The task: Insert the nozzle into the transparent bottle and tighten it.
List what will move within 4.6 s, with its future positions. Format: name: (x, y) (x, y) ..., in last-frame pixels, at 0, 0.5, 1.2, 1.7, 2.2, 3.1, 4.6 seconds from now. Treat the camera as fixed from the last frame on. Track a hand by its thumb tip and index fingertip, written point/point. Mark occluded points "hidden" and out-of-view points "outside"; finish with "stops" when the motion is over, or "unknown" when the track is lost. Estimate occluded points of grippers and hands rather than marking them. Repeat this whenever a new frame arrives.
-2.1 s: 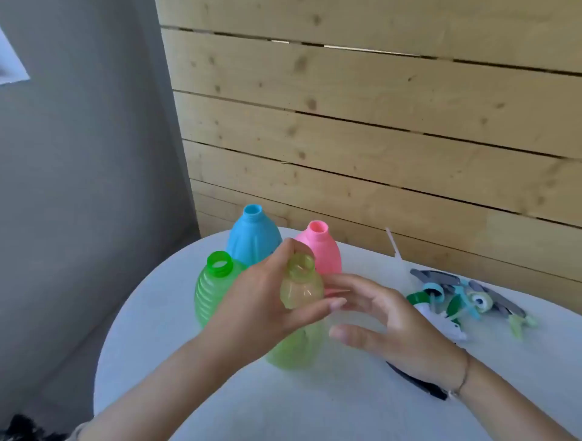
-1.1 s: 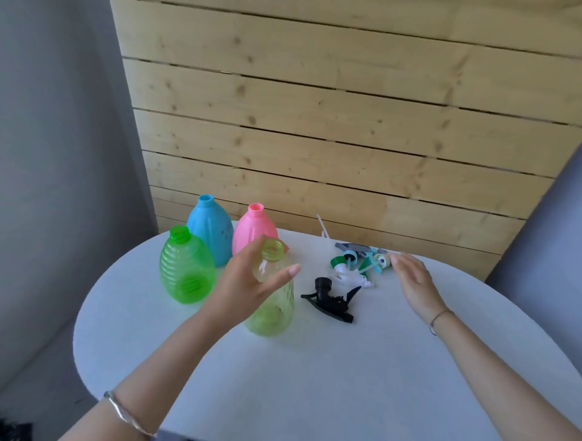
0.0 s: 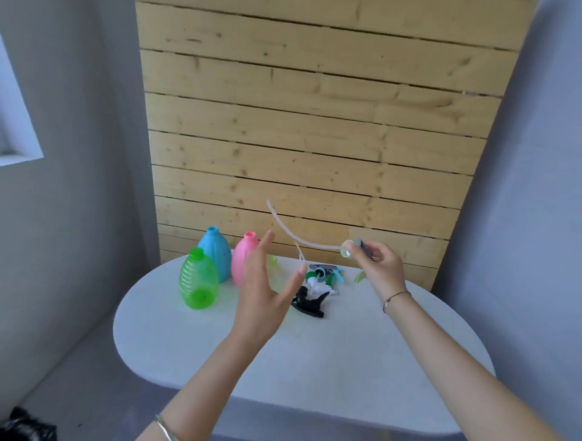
transparent yellowish bottle: (275, 271) (275, 271) (275, 271) (268, 292) (276, 278) (279, 305) (269, 312)
grey and pale green spray nozzle: (360, 252) (318, 279) (361, 231) (378, 213) (388, 211) (305, 253) (289, 257)
left hand: (306, 266)/(279, 235) (217, 231)/(271, 244) (251, 234)/(251, 236) (284, 298)/(263, 262) (287, 295)/(277, 255) (298, 311)/(285, 276) (286, 256)/(287, 248)
right hand: (346, 243)/(356, 244) (318, 266)/(302, 269) (342, 221)/(332, 218) (356, 209)/(355, 206) (362, 210)/(361, 206) (289, 268)/(292, 257) (273, 276)/(268, 268)

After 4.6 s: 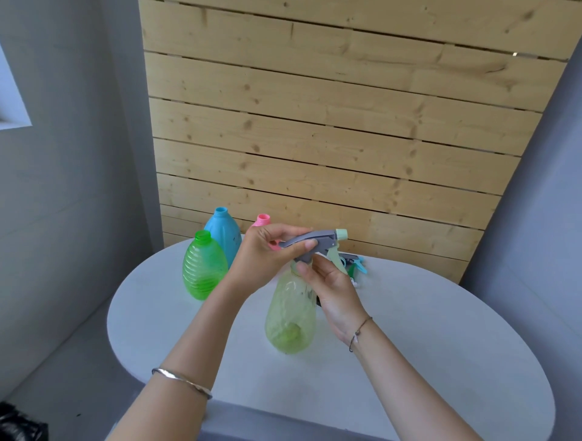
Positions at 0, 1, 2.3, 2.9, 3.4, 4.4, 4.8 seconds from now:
transparent yellowish bottle: (292, 312) (286, 315) (283, 315) (284, 316) (283, 312) (241, 273) (247, 272)
grey and pale green spray nozzle: (318, 244) (314, 245) (310, 245) (307, 245) (303, 241) (265, 214) (268, 215)
left hand: (312, 243)/(313, 232) (307, 246)/(309, 232) (304, 247)/(307, 233) (291, 258)/(280, 238) (293, 320)/(289, 277) (213, 258)/(171, 234) (221, 271)/(196, 246)
right hand: (296, 266)/(289, 257) (293, 267)/(284, 252) (287, 266)/(285, 252) (292, 268)/(284, 251) (285, 263)/(283, 248) (241, 245)/(253, 230) (240, 278)/(266, 249)

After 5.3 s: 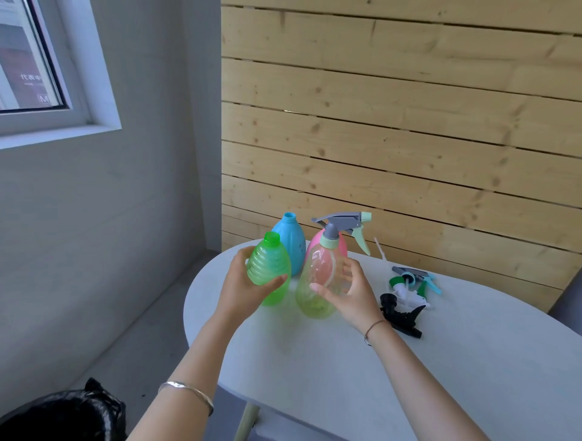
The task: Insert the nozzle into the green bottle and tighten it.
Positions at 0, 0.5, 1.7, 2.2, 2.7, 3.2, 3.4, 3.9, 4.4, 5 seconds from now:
transparent yellowish bottle: (319, 283) (365, 305) stops
green ribbed bottle: (270, 269) (310, 305) (398, 328) (401, 350) (403, 347) (405, 342) (401, 339) (378, 329) (375, 325) (414, 337)
white and green spray nozzle: (408, 294) (408, 294) (408, 294) (438, 345) (452, 349) (457, 327) (476, 309) (534, 311) (536, 322) (506, 331)
left hand: (285, 277)/(261, 247) (323, 309)/(303, 273) (411, 342)/(386, 294) (415, 368)/(391, 310) (416, 364)/(392, 308) (418, 356)/(390, 303) (414, 352)/(388, 302) (393, 338)/(365, 293) (390, 335)/(362, 289) (414, 359)/(403, 296)
right hand: (311, 285)/(333, 258) (378, 304)/(387, 286) (426, 300)/(408, 295) (437, 356)/(429, 340) (435, 354)/(450, 334) (456, 323)/(453, 317) (486, 299)/(468, 297) (565, 283)/(509, 280) (560, 289)/(497, 296) (513, 304)/(482, 312)

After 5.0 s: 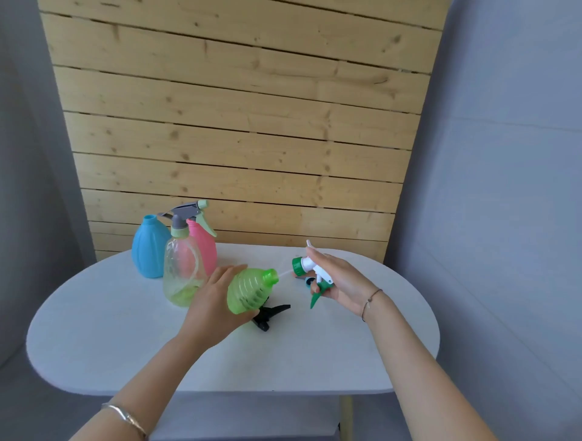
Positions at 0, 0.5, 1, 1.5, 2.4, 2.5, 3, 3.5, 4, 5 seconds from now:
green ribbed bottle: (248, 291) (250, 294) (236, 312) (229, 316) (224, 317) (224, 316) (219, 319) stops
white and green spray nozzle: (316, 271) (296, 259) (256, 257) (249, 262) (241, 258) (241, 257) (238, 258) stops
left hand: (258, 310)/(246, 264) (262, 315)/(250, 270) (252, 323)/(230, 292) (206, 250)/(212, 237) (228, 260)/(226, 257) (230, 257)/(232, 249) (227, 258)/(229, 254) (227, 257)/(230, 251) (225, 258)/(229, 251) (222, 260)/(226, 252)
right hand: (304, 247)/(296, 261) (278, 268)/(285, 261) (241, 269)/(251, 276) (232, 282)/(236, 274) (225, 277)/(217, 268) (226, 278)/(220, 266) (213, 283)/(216, 267) (217, 285)/(212, 269) (212, 285)/(215, 269) (209, 287)/(212, 270)

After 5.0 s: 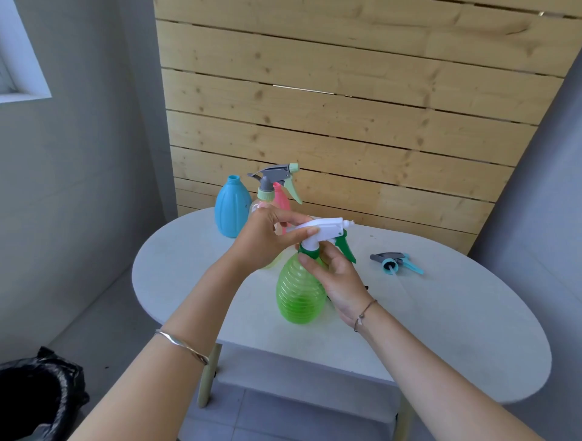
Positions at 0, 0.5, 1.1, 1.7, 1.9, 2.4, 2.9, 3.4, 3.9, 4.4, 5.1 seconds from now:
green ribbed bottle: (301, 289) (300, 289) (305, 288) (307, 289) (306, 289) (306, 289) (309, 284) (315, 265) (310, 256) (244, 228) (199, 222)
white and green spray nozzle: (325, 231) (323, 231) (326, 230) (329, 232) (326, 231) (326, 231) (332, 224) (360, 200) (361, 190) (296, 157) (214, 172)
left hand: (313, 229)/(317, 221) (311, 229)/(314, 220) (314, 302)/(309, 260) (317, 300)/(310, 259) (316, 301)/(309, 260) (317, 301)/(308, 258) (323, 291)/(310, 255) (338, 263)/(323, 234) (327, 256)/(316, 231) (266, 235)/(249, 201) (211, 227)/(191, 202)
right hand: (295, 255)/(297, 238) (302, 253)/(303, 236) (305, 252)/(298, 237) (302, 260)/(303, 243) (307, 254)/(301, 240) (305, 258)/(301, 238) (310, 245)/(306, 235) (329, 220)/(326, 209) (329, 206)/(320, 198) (257, 177)/(255, 171) (260, 224)/(308, 200)

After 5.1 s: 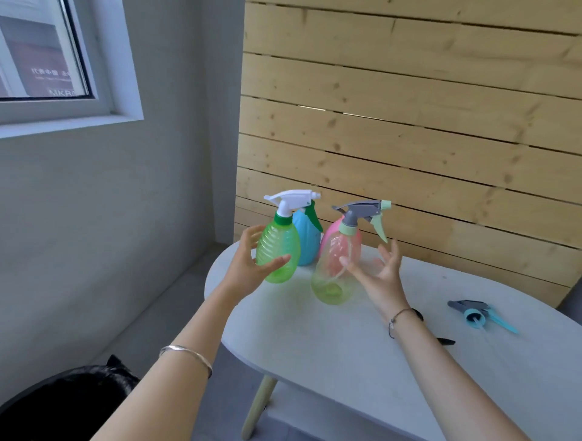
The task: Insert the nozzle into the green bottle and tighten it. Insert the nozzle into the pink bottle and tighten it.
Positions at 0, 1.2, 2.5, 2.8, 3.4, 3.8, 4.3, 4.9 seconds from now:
green ribbed bottle: (278, 251) (287, 260) stops
pink bottle: (343, 242) (343, 242) (343, 242) (343, 242) (347, 248) (365, 211) (481, 192) (447, 301)
white and green spray nozzle: (296, 201) (300, 214) (310, 213) stops
left hand: (289, 257)/(268, 228) (293, 263)/(275, 237) (307, 242)/(275, 218) (331, 173)/(307, 156) (340, 179)/(323, 192) (349, 166)/(335, 172) (542, 184)/(483, 135) (501, 325)/(456, 271)
right hand: (340, 259)/(388, 236) (322, 280)/(345, 256) (384, 250)/(398, 233) (397, 192)/(393, 190) (347, 220)/(336, 213) (375, 185)/(377, 177) (535, 131)/(537, 124) (538, 272)/(514, 275)

